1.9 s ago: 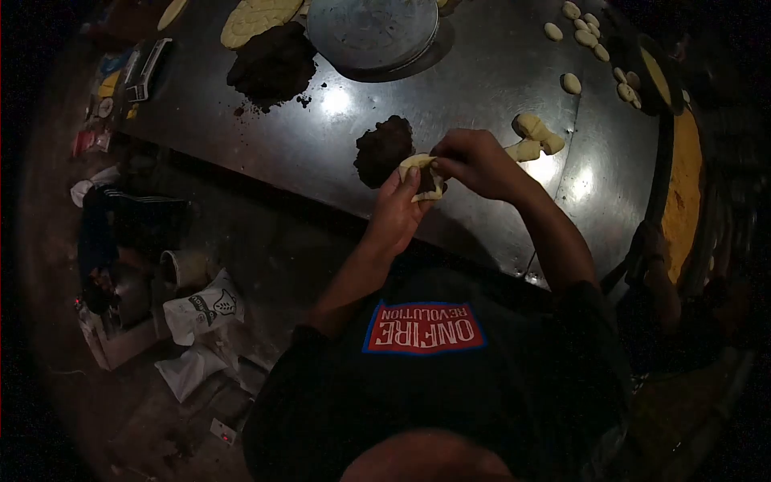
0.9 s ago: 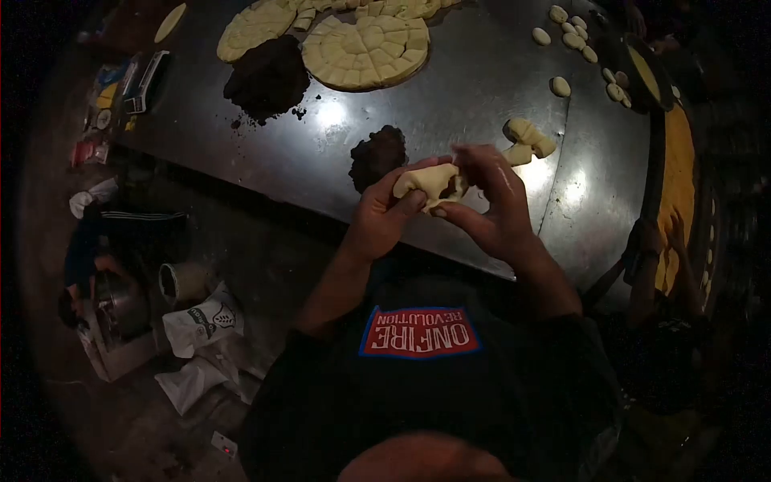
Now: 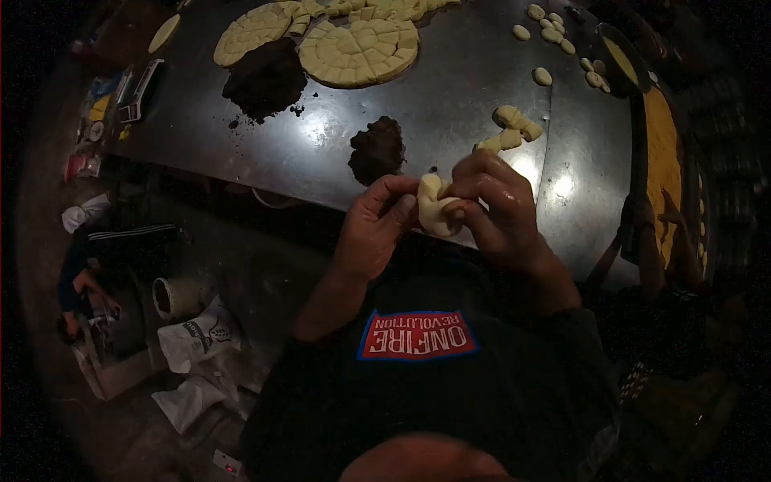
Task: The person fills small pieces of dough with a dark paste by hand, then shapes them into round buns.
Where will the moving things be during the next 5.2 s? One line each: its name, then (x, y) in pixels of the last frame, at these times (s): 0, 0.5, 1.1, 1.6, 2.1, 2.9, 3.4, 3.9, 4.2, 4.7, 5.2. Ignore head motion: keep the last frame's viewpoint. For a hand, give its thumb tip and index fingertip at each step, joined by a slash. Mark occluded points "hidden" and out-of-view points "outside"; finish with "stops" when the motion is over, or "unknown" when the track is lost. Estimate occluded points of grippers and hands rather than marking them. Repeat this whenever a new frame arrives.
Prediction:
pale dough piece: (436, 205) (413, 210) (467, 206) hidden hidden hidden hidden hidden hidden hidden hidden
pale dough piece: (488, 147) (488, 147) (488, 147) (488, 147) (488, 147) (480, 173) (415, 137) (323, 233) (329, 222) (341, 210) (333, 175)
left hand: (405, 194)/(420, 184) (380, 158)/(409, 176) (463, 190)/(474, 201) (413, 217)/(414, 216) (409, 212)/(411, 205) (476, 180)/(474, 170) (378, 128)/(390, 126) (290, 211)/(322, 211) (315, 213)/(335, 204) (318, 204)/(334, 195) (305, 173)/(325, 156)
right hand: (443, 209)/(443, 183) (423, 233)/(439, 201) (478, 204)/(477, 191) (461, 173)/(469, 149) (458, 181)/(472, 158) (550, 161)/(553, 152) (423, 151)/(427, 126) (327, 237)/(340, 227) (365, 241)/(343, 225) (393, 185)/(389, 172) (401, 179)/(398, 179)

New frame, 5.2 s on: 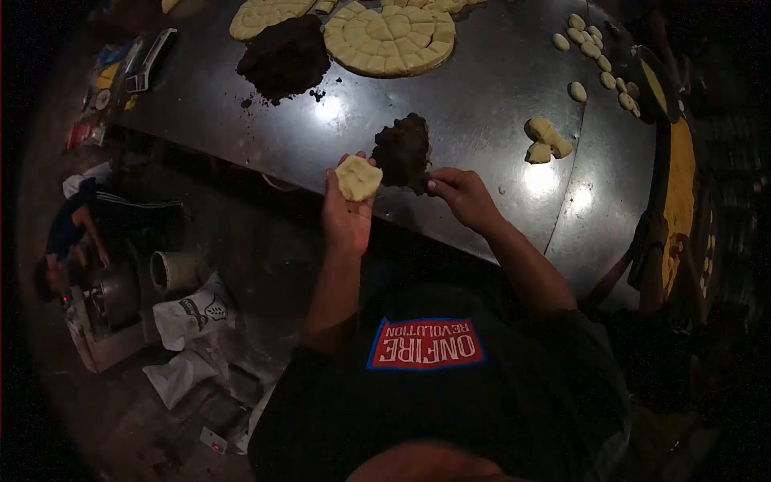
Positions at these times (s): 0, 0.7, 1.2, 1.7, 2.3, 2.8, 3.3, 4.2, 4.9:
pale dough piece: (358, 178) (368, 200) (450, 180) (487, 158) (444, 187) (429, 279) (441, 243) (513, 226) (514, 226)
small lump of dark paste: (422, 184) (376, 211) (446, 184) (482, 162) hidden hidden hidden hidden hidden
left hand: (327, 173)/(350, 156) (358, 211)/(356, 180) (438, 186)/(428, 158) (470, 177)/(469, 120) (429, 240)/(409, 171) (398, 261)/(406, 234) (394, 182)/(437, 204) (461, 203)/(467, 211) (429, 213)/(431, 204)
right hand: (430, 189)/(426, 188) (396, 211)/(398, 207) (456, 204)/(459, 177) (490, 181)/(495, 146) (445, 223)/(451, 198) (437, 299)/(442, 276) (452, 255)/(466, 240) (516, 223)/(519, 218) (503, 178)/(516, 162)

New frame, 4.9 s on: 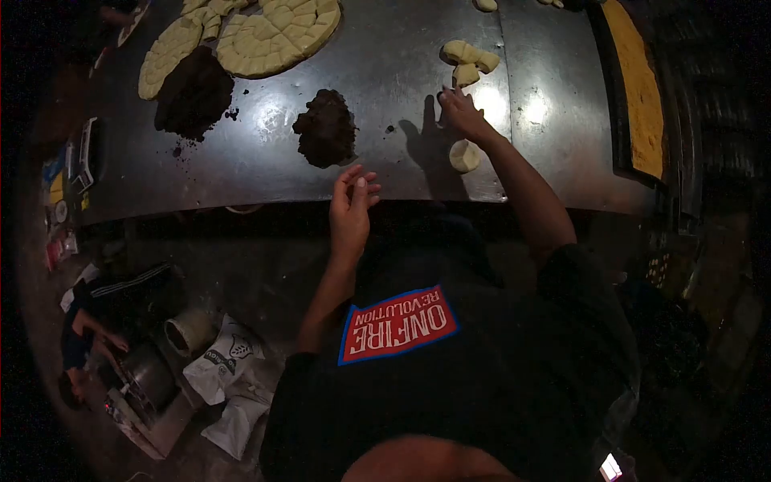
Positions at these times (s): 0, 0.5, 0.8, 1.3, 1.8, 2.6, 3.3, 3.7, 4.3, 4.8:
pale dough piece: (464, 155) (466, 152) outside hidden hidden hidden hidden hidden hidden hidden
pale dough piece: (454, 52) (454, 52) (458, 51) (428, 148) (310, 195) (319, 177) (290, 206) (297, 189) (271, 201) (259, 215)
small lump of dark paste: hidden hidden hidden hidden hidden hidden (357, 143) (342, 173) (312, 172) (300, 174)
left hand: (361, 177)/(362, 167) (451, 76)/(443, 72) (470, 66)/(454, 48) (420, 155)/(423, 150) (264, 192)/(301, 186) (292, 171)/(312, 157) (253, 212)/(278, 186) (258, 192)/(284, 170) (244, 211)/(260, 186) (259, 222)/(251, 198)
right hand: (432, 113)/(441, 92) (469, 162)/(466, 146) (550, 73)/(550, 67) (435, 148)/(423, 149) (321, 210)/(325, 192) (369, 134)/(348, 118) (359, 140)/(362, 147) (344, 181)/(336, 150) (317, 185)/(306, 172) (296, 239)/(261, 219)

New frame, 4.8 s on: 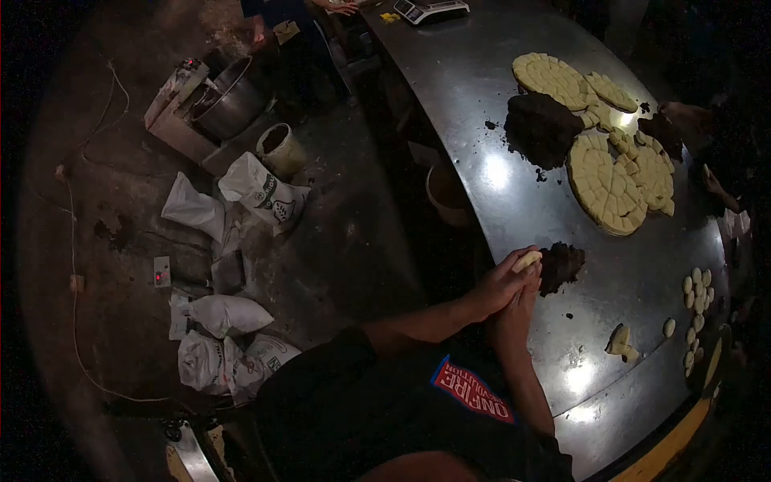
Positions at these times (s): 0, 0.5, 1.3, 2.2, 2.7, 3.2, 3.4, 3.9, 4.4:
pale dough piece: (526, 260) (565, 261) (617, 280) (600, 343) (594, 342) (573, 366) stops
left hand: (528, 266)/(536, 250) (557, 259)/(567, 252) (608, 308)/(604, 258) (602, 316)/(606, 322) (605, 298)/(607, 325) (569, 325)/(559, 330) (554, 314)/(545, 316) (552, 312)/(549, 308) (592, 315)/(591, 308)
right hand: (508, 293)/(524, 264) (575, 285)/(576, 286) (599, 300)/(613, 292) (597, 348)/(604, 338) (594, 355)/(607, 344) (576, 368)/(576, 366) (609, 350)/(617, 347) (587, 328)/(600, 320) (558, 371)/(567, 359)

